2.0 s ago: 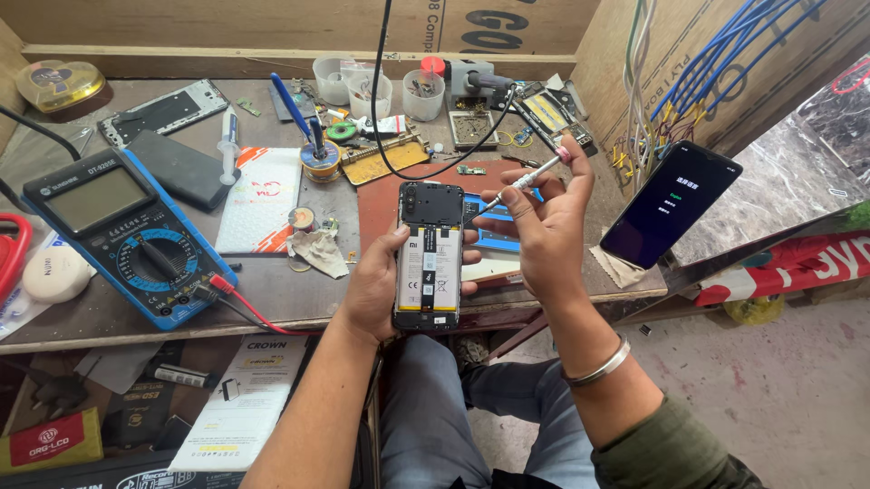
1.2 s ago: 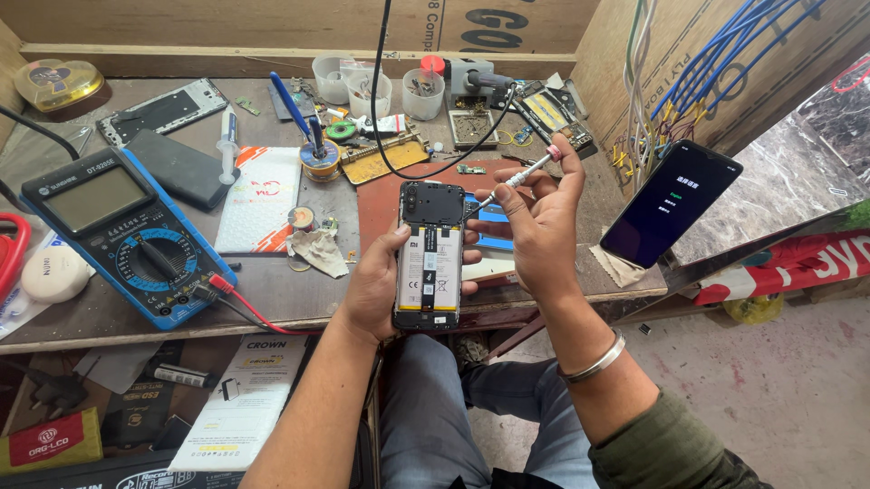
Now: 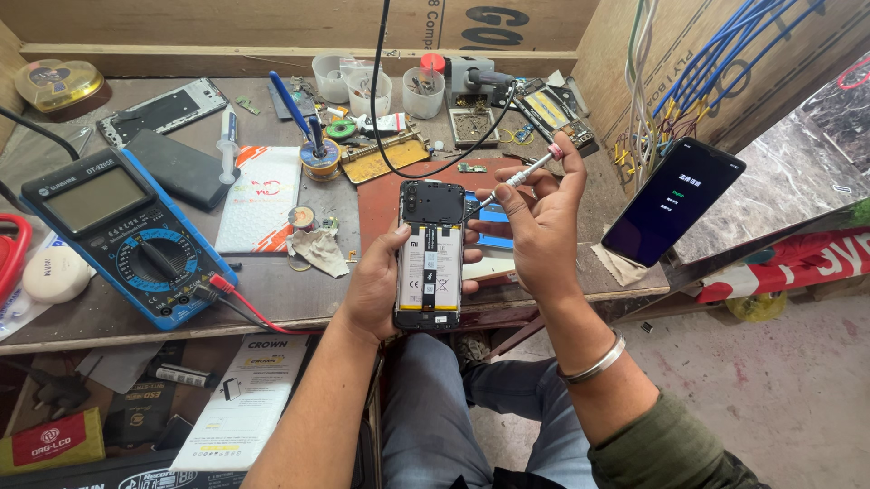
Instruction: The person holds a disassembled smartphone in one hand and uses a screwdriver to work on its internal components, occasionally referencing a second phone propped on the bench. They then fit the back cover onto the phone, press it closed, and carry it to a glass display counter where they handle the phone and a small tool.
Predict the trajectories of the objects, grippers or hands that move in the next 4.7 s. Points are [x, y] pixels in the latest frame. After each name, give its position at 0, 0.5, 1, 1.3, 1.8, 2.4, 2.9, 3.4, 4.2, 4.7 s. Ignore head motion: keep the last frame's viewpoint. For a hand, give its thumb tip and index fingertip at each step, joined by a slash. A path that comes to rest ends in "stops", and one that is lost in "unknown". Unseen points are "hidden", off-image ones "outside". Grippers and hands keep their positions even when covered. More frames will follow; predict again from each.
silver precision screwdriver with pink cap: [517, 179] [518, 180] [518, 180] [507, 187] [489, 203] [496, 213] [548, 187] [536, 196] [474, 181] [466, 180]
left hand: [404, 223]/[453, 213] [405, 224]/[454, 213] [406, 223]/[454, 212] [406, 223]/[454, 210] [405, 222]/[453, 211] [409, 227]/[446, 207] [405, 227]/[453, 215] [407, 226]/[455, 214] [407, 232]/[440, 204] [409, 230]/[438, 195]
right hand: [502, 187]/[559, 137] [504, 187]/[560, 137] [503, 191]/[564, 138] [486, 202]/[547, 143] [503, 196]/[518, 177] [505, 194]/[535, 186] [534, 201]/[590, 148] [523, 211]/[565, 157] [451, 197]/[519, 138] [444, 196]/[508, 139]

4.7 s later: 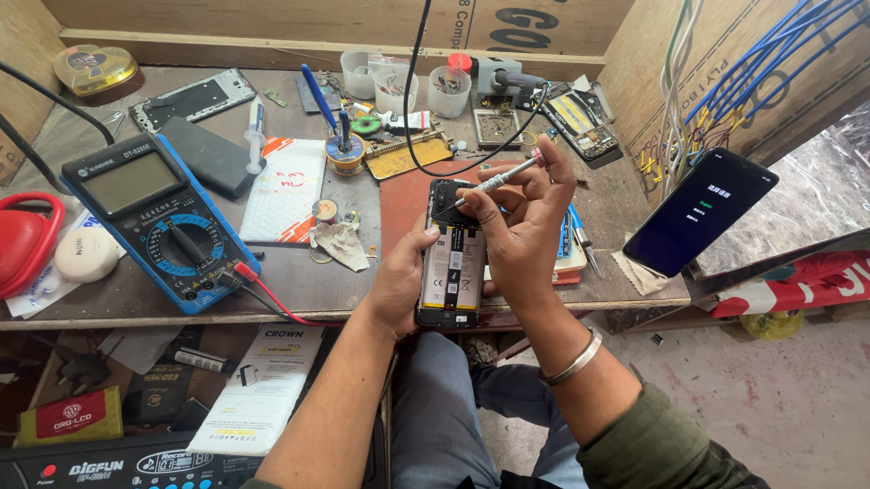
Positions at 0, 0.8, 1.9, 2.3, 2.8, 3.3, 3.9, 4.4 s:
silver precision screwdriver with pink cap: [495, 181] [491, 182] [455, 181] [462, 184] [611, 206] [582, 213] [553, 212] [507, 276]
left hand: [435, 227]/[464, 194] [433, 227]/[463, 197] [436, 234]/[461, 202] [441, 237]/[468, 203] [436, 233]/[473, 207] [429, 227]/[481, 212] [421, 223]/[473, 211] [413, 220]/[471, 214]
right hand: [472, 195]/[540, 141] [467, 198]/[536, 142] [467, 191]/[483, 165] [449, 206]/[485, 136] [589, 211]/[667, 182] [566, 223]/[626, 179] [540, 225]/[596, 177] [493, 290]/[551, 231]

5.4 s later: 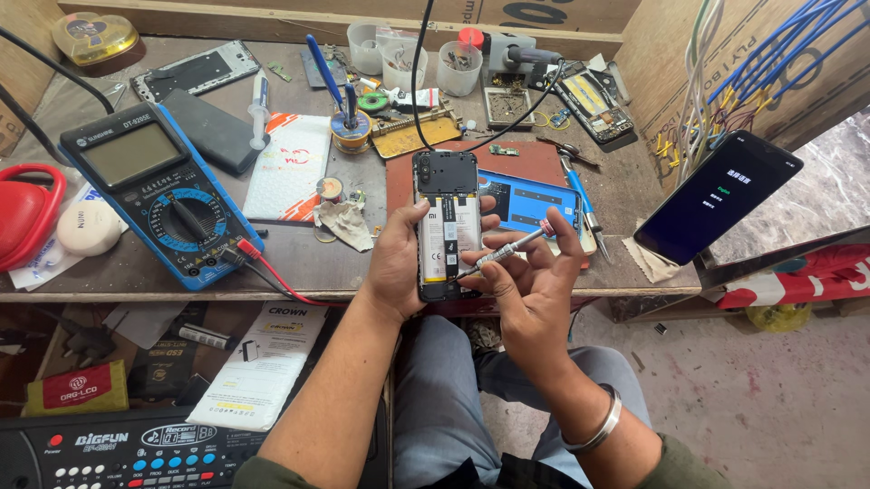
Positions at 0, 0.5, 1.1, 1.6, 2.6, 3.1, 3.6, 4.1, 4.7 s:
silver precision screwdriver with pink cap: [503, 253] [504, 252] [501, 260] [486, 265] [594, 213] [627, 212] [629, 213] [509, 259] [505, 258]
right hand: [491, 267]/[549, 211] [492, 266]/[550, 210] [478, 278]/[539, 225] [481, 276]/[503, 257] [573, 226]/[654, 183] [612, 224]/[675, 181] [613, 222]/[693, 179] [496, 275]/[554, 215] [494, 275]/[550, 216]

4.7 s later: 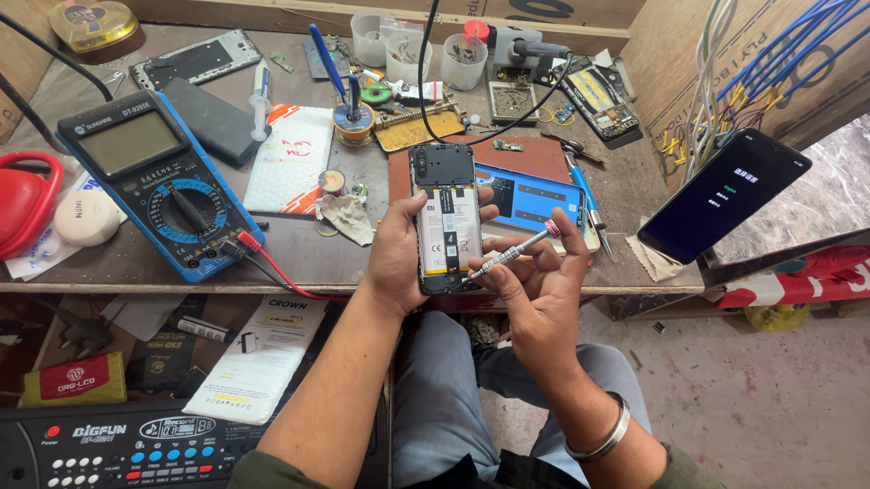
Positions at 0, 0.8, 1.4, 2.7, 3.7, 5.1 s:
silver precision screwdriver with pink cap: [510, 254] [508, 254] [483, 285] [489, 268] [628, 211] [612, 158]
right hand: [498, 271]/[556, 213] [496, 272]/[555, 212] [469, 308]/[517, 272] [474, 290]/[517, 243] [607, 222]/[679, 183] [581, 169]/[612, 127]

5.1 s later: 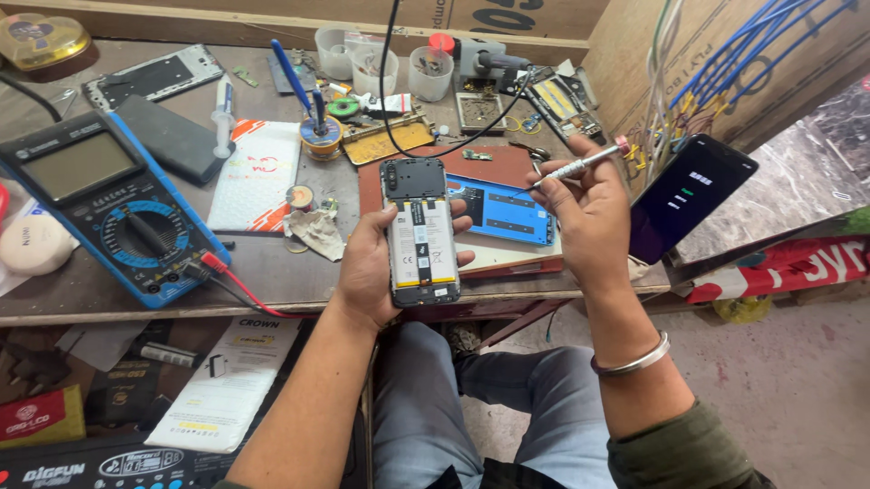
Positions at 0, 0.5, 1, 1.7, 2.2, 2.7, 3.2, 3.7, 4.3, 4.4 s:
silver precision screwdriver with pink cap: [575, 166] [586, 161] [547, 171] [556, 182] [445, 251] stops
right hand: [546, 178]/[574, 135] [563, 160]/[574, 151] [529, 185]/[601, 122] [528, 199]/[611, 139] [432, 270]/[484, 196] stops

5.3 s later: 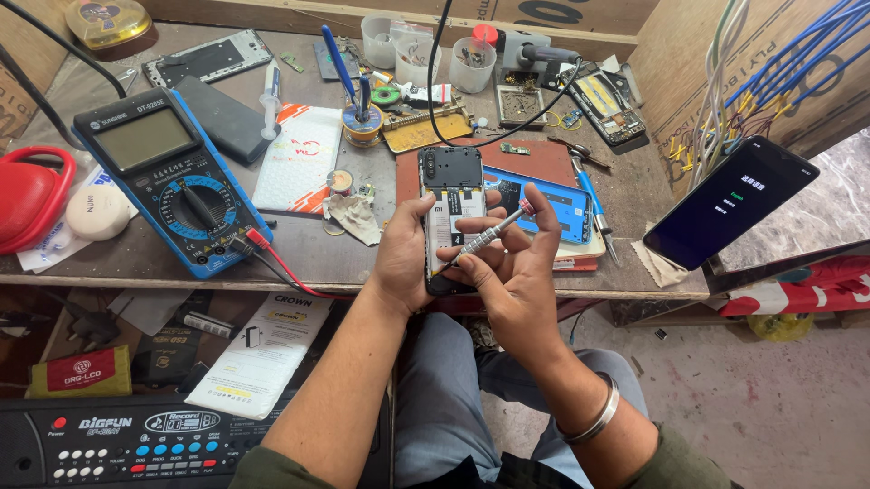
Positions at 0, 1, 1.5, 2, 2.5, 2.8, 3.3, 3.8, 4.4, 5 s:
silver precision screwdriver with pink cap: [483, 239] [454, 256] [454, 266] [522, 225] [577, 188] [581, 184] [503, 244] [493, 250] stops
right hand: [468, 259]/[524, 190] [473, 260]/[480, 235] [444, 286]/[477, 251] [506, 236]/[569, 186] [564, 199]/[627, 146] [568, 195]/[635, 144] [493, 257]/[553, 198] [477, 266]/[534, 206] [477, 264]/[536, 204] [473, 269]/[535, 209]

